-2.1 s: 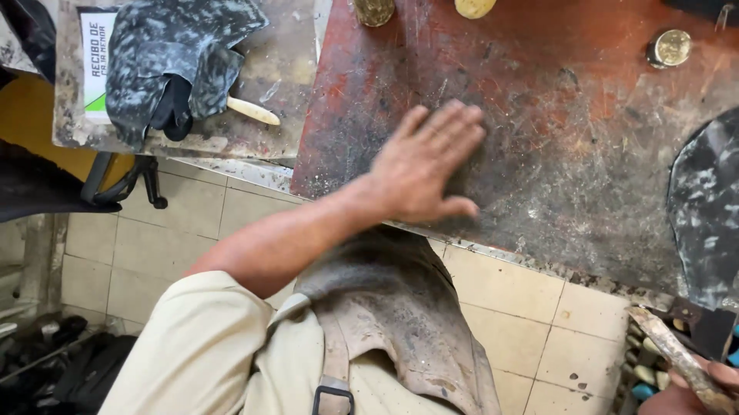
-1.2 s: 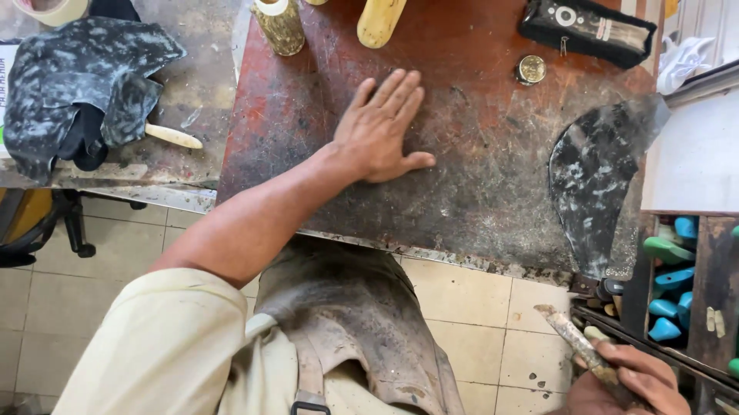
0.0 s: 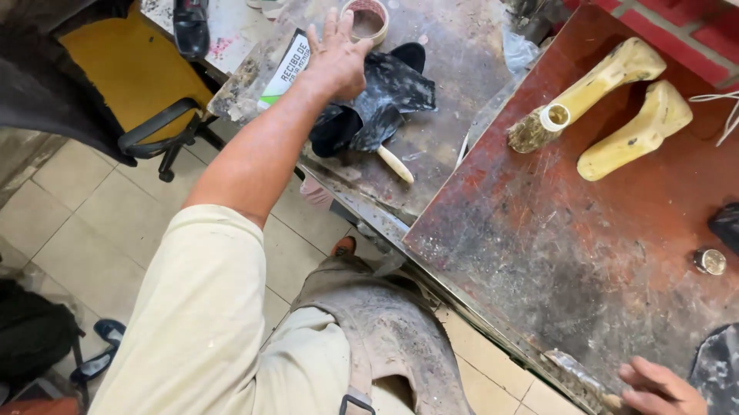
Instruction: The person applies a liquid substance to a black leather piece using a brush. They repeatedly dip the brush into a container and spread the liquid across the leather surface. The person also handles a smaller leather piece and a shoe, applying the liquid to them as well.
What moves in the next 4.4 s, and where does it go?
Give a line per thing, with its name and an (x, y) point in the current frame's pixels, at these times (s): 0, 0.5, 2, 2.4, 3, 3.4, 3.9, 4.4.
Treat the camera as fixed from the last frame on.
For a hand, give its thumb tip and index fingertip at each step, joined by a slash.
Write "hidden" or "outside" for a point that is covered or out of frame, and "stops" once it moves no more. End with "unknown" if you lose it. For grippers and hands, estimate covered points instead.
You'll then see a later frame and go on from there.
long wooden-handled brush: (595, 386) (584, 342) (667, 212) outside (677, 315) (558, 224) (729, 239) (608, 197)
large curved mottled black leather piece: (381, 92) (350, 72) (538, 234) (527, 244) stops
glue-crusted jar with white rim: (537, 128) (537, 128) (537, 128) (537, 128) (527, 148) (526, 149) (523, 143) (528, 140)
left hand: (349, 75)/(370, 47) (359, 48)/(379, 17) (484, 225)/(514, 198) (516, 174)/(522, 112) (511, 166)/(538, 124) (502, 162)/(531, 128) (507, 166)/(523, 120) (511, 167)/(523, 119)
right hand: (635, 409)/(635, 365) (535, 311)/(521, 294) (624, 236)/(656, 237) outside (587, 197)/(598, 195) (534, 157)/(542, 155) (606, 155)/(617, 161) (622, 187)/(601, 195)

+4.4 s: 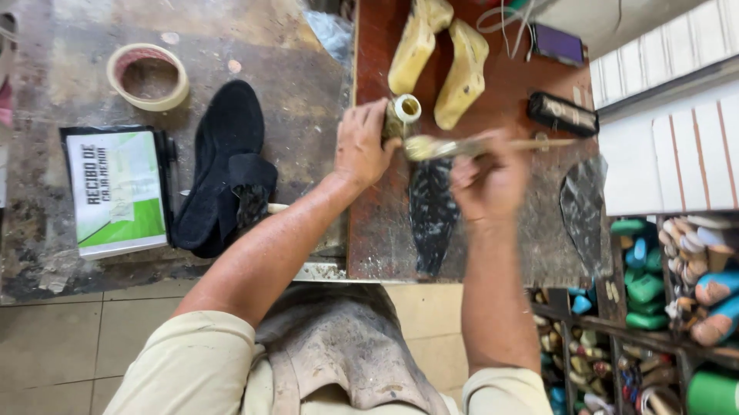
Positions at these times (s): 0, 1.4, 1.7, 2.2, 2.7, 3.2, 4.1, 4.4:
long wooden-handled brush: (491, 145) (624, 175) (622, 174) (629, 177) (619, 177) (605, 155) (581, 166) (542, 189)
left hand: (397, 143)/(386, 101) (434, 222)/(432, 176) (434, 222)/(431, 177) (434, 221)/(431, 176) (429, 222)/(428, 177) (428, 219)/(425, 176) (437, 224)/(432, 181) (427, 223)/(431, 172)
right hand: (497, 134)/(485, 146) (530, 160)/(543, 158) (528, 152)/(542, 150) (531, 163)/(545, 165) (522, 154)/(533, 162) (507, 136)/(520, 143) (507, 160)/(515, 166) (470, 188)/(475, 192)

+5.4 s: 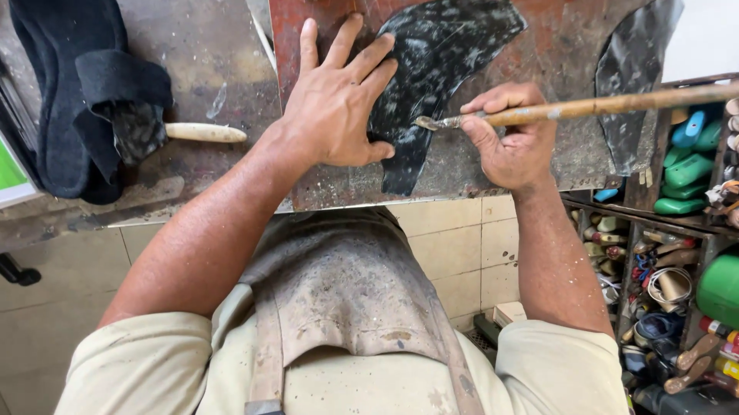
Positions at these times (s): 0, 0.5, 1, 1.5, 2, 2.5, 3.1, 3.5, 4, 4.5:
long wooden-handled brush: (583, 107) (567, 244) (548, 256) (566, 262) (607, 163) (673, 78) (617, 60) (628, 47) (584, 38) (602, 34)
left hand: (387, 155)/(392, 60) (386, 155)/(392, 65) (382, 143)/(392, 65) (390, 171)/(394, 63) stops
right hand: (465, 116)/(491, 109) (432, 222)/(450, 217) (422, 230)/(435, 230) (451, 179)/(464, 184) (479, 108)/(500, 114) (541, 35)/(549, 41) (487, 46)/(512, 41) (459, 43)/(484, 40) (445, 10)/(470, 4) (453, 21)/(480, 19)

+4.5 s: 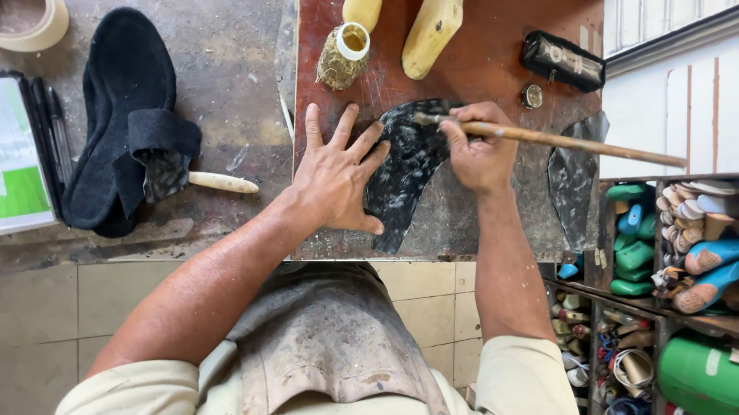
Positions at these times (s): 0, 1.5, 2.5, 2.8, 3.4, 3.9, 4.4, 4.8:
long wooden-handled brush: (550, 139) (517, 292) (528, 284) (532, 310) (560, 271) (608, 209) (562, 132) (458, 109)
glue-crusted jar with white rim: (343, 56) (343, 56) (343, 56) (343, 56) (343, 56) (343, 56) (359, 82) (358, 82)
left hand: (381, 231)/(385, 146) (362, 230)/(385, 143) (364, 197)/(386, 144) (366, 199)/(387, 145) (366, 204)/(387, 143) (357, 102)/(323, 37) (359, 110)/(345, 34) (356, 107)/(347, 40)
right hand: (440, 117)/(461, 118) (397, 240)/(412, 244) (444, 241)/(460, 248) (418, 288)/(424, 295) (458, 257)/(478, 248) (516, 144)/(504, 124) (421, 107)/(418, 98) (363, 97)/(376, 83)

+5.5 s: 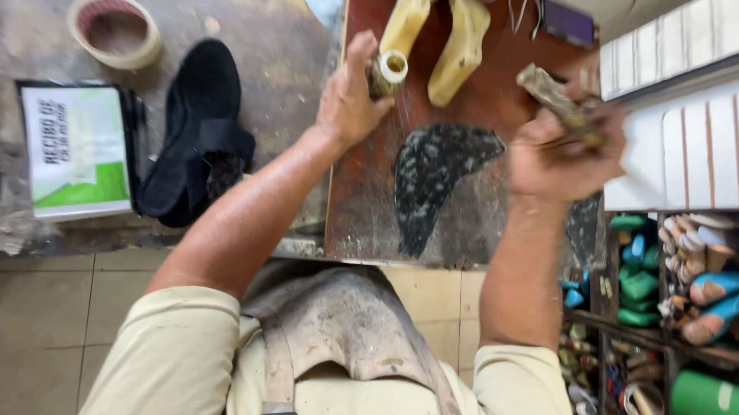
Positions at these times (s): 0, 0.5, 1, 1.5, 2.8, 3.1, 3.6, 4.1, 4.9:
long wooden-handled brush: (572, 113) (561, 143) (549, 161) (540, 146) (537, 151) (538, 184) (508, 242) (518, 283) (550, 176)
left hand: (392, 103)/(370, 36) (368, 134)/(348, 74) (378, 222)/(365, 164) (378, 223)/(366, 165) (378, 222)/(366, 170) stops
right hand: (614, 115)/(596, 113) (474, 129)/(482, 132) (441, 148)/(457, 143) (440, 136)/(449, 135) (470, 116)/(481, 116) (439, 185)/(454, 181) (418, 197)/(427, 198) (424, 230)/(432, 234) (466, 130)/(477, 131)

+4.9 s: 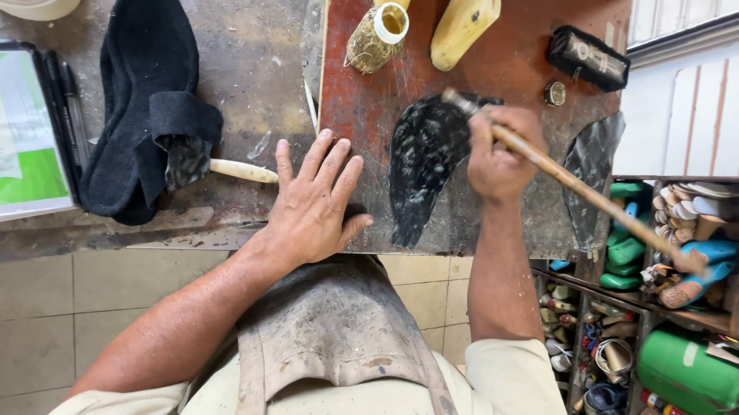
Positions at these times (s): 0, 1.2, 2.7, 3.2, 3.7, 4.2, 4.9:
long wooden-handled brush: (572, 181) (607, 174) hidden (524, 174) stops
small black leather piece: (186, 116) (186, 116) (186, 116) (209, 127) (197, 194) (114, 225) (132, 141)
left hand: (370, 223)/(358, 161) (368, 222)/(357, 160) (369, 397)/outside (196, 131)/(182, 115) (194, 191)/(163, 175) (124, 235)/(79, 219) (145, 173)/(114, 137)
right hand: (475, 113)/(487, 116) (535, 123)/(545, 129) (471, 224)/(477, 232) (355, 276)/(365, 278) (361, 310)/(378, 266) (267, 286)/(306, 164) (302, 269)/(336, 179)

